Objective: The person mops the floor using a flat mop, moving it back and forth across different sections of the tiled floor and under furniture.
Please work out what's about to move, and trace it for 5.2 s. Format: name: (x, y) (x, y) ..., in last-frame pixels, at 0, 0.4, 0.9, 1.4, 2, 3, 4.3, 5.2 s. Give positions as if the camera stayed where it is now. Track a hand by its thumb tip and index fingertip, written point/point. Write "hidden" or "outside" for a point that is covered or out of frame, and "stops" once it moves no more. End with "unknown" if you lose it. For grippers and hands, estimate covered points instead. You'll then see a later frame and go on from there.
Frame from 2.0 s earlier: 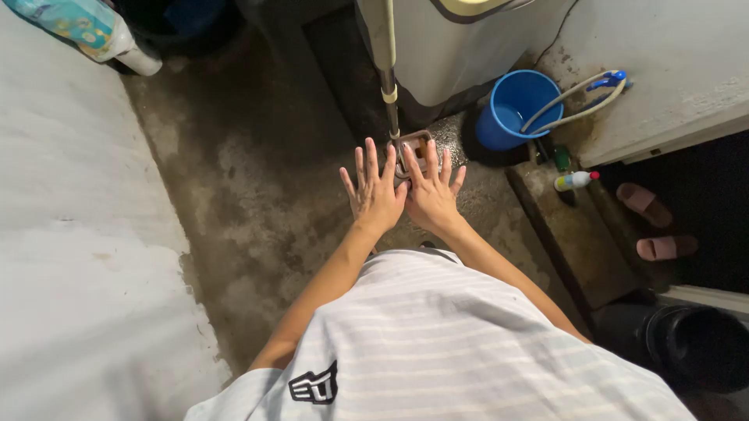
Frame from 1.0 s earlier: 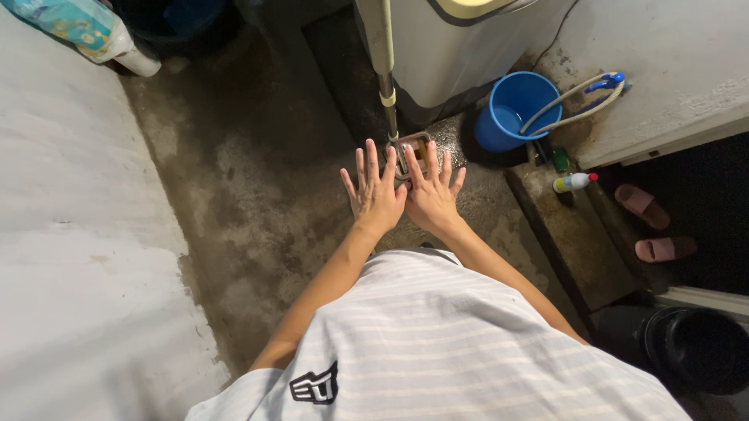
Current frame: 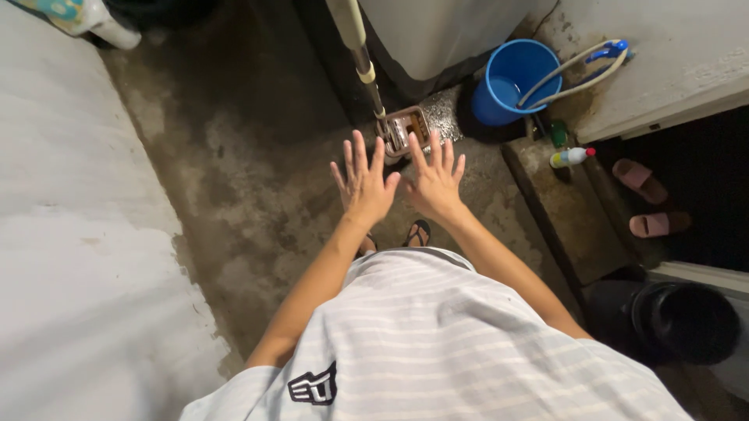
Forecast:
flat mop with metal handle: (367, 75) (367, 75) (394, 63) (446, 50) (457, 36) (581, 5) (548, 25) (534, 28)
left hand: (397, 177)/(380, 138) (387, 138)/(357, 104) (394, 73)/(393, 56) (425, 75)/(429, 53) (423, 80)/(428, 74) (508, 105)/(492, 66) (479, 124)/(474, 104) (500, 101)/(484, 69)
right hand: (406, 187)/(413, 138) (411, 153)/(414, 111) (389, 104)/(384, 83) (424, 83)/(428, 74) (440, 42)/(447, 41) (592, 5)/(595, 5) (510, 51)/(516, 51) (486, 60)/(487, 63)

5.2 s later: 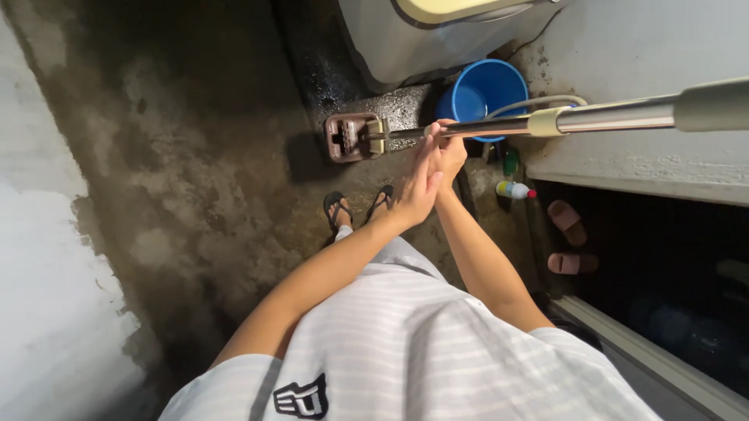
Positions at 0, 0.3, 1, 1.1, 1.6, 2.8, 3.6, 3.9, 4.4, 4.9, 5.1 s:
flat mop with metal handle: (480, 129) (448, 133) (468, 132) (447, 134) (520, 107) (481, 130) (555, 137) (472, 145) (476, 119) (512, 138) (510, 146)
left hand: (437, 176)/(427, 139) (415, 173)/(409, 143) (373, 169)/(366, 143) (371, 170)/(364, 145) (366, 162)/(359, 138) (367, 167)/(361, 141) (386, 169)/(387, 139) (369, 174)/(366, 147) (350, 169)/(344, 144) (333, 160)/(323, 137) (332, 161)/(321, 138)
right hand: (432, 128)/(434, 127) (408, 135)/(415, 129) (427, 130)/(433, 127) (409, 135)/(416, 129) (491, 102)/(488, 102) (450, 127)/(453, 129) (528, 129)/(526, 124) (436, 139)/(441, 139) (443, 119)/(444, 120) (574, 114)/(570, 109) (578, 124)/(573, 116)

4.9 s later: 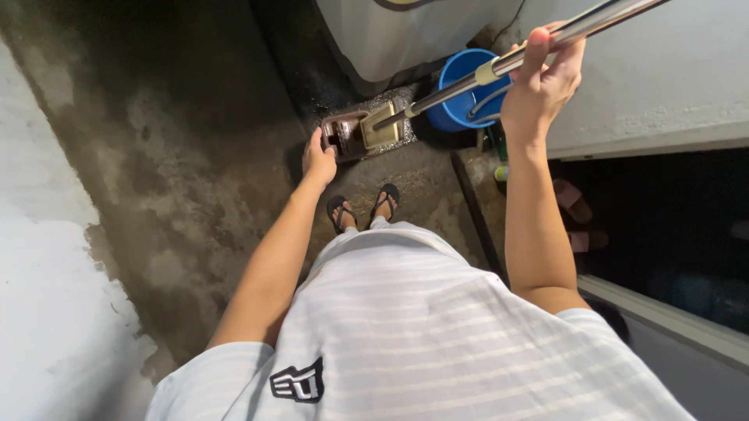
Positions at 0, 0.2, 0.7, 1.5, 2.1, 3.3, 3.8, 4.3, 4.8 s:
flat mop with metal handle: (489, 71) (489, 78) (483, 88) (495, 62) (470, 68) (464, 87) (416, 97) (383, 117) (365, 93)
left hand: (329, 149)/(317, 128) (328, 150)/(316, 129) (331, 147)/(320, 125) (414, 124)/(419, 98) (410, 109)/(407, 101) (367, 119)/(384, 95) (356, 139)/(359, 119) (350, 141)/(357, 133) (339, 110)/(342, 112)
right hand: (541, 31)/(539, 35) (546, 38)/(543, 39) (543, 48)/(539, 51) (480, 62)/(482, 61) (482, 60)/(485, 41) (452, 76)/(464, 75) (392, 98)/(399, 95) (354, 123)/(359, 118) (347, 111)/(353, 103)

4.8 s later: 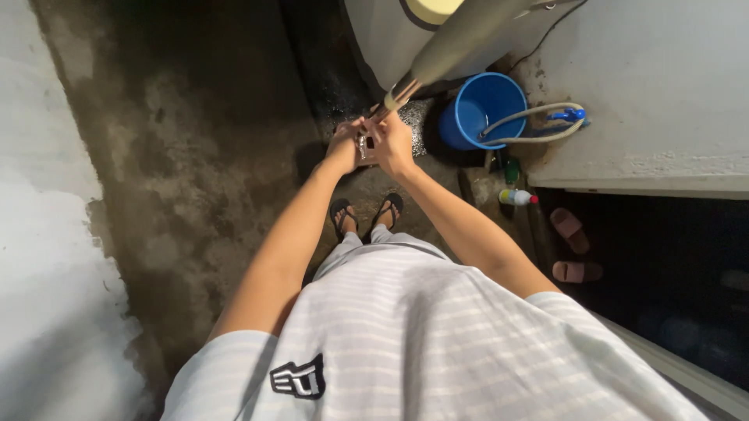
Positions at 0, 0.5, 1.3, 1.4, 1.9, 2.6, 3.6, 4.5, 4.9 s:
flat mop with metal handle: (386, 108) (422, 110) (432, 122) (428, 117) (498, 122) (476, 123) (473, 146) (426, 150) (379, 112)
left hand: (359, 120)/(361, 122) (381, 140)/(381, 119) (401, 135)/(402, 123) (392, 144)/(395, 130) (428, 146)/(429, 130) (425, 140)/(424, 132) (412, 139)/(416, 139) (391, 157)/(394, 145) (370, 135)/(366, 125)
right hand: (368, 123)/(375, 116) (397, 123)/(401, 113) (400, 129)/(403, 122) (404, 123)/(409, 112) (491, 120)/(494, 107) (471, 119)/(476, 106) (532, 112)/(526, 129) (415, 129)/(416, 142) (372, 151)/(378, 134)

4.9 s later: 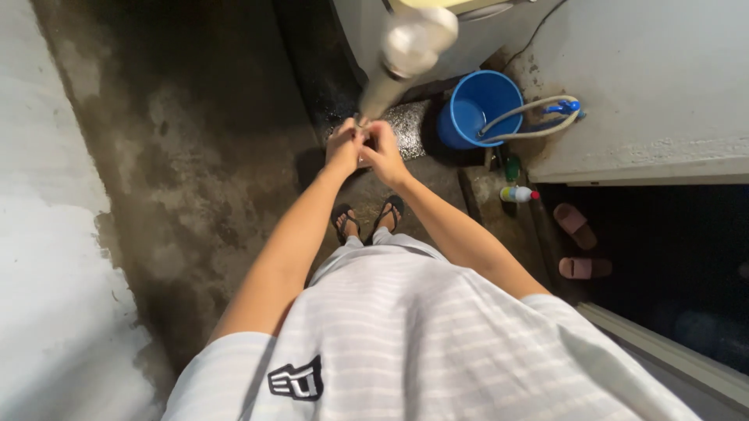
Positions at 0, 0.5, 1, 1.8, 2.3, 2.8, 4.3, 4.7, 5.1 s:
flat mop with metal handle: (369, 111) (380, 73) (396, 87) (476, 125) (486, 149) (480, 135) (438, 145) (432, 151) (356, 115)
left hand: (362, 134)/(357, 125) (390, 87)/(378, 67) (392, 84)/(388, 70) (427, 150)/(425, 124) (455, 161)/(445, 149) (449, 155)/(441, 140) (416, 152)/(407, 141) (401, 147)/(398, 143) (342, 104)/(333, 104)
right hand: (364, 149)/(369, 132) (364, 148)/(367, 116) (370, 112)/(369, 105) (490, 120)/(490, 112) (514, 140)/(520, 139) (495, 128)/(506, 123) (423, 134)/(427, 121) (424, 141)/(425, 137) (348, 107)/(350, 102)

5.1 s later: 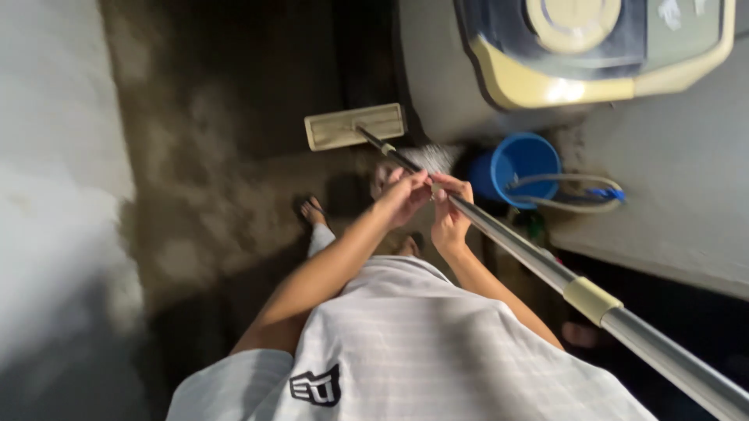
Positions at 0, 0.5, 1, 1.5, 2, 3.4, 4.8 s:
flat mop with metal handle: (438, 191) (348, 65) outside outside outside outside outside
left hand: (420, 172)/(410, 168) (339, 51)/(336, 51) outside outside outside outside outside
right hand: (440, 191)/(441, 184) (350, 56)/(358, 46) outside outside outside outside outside

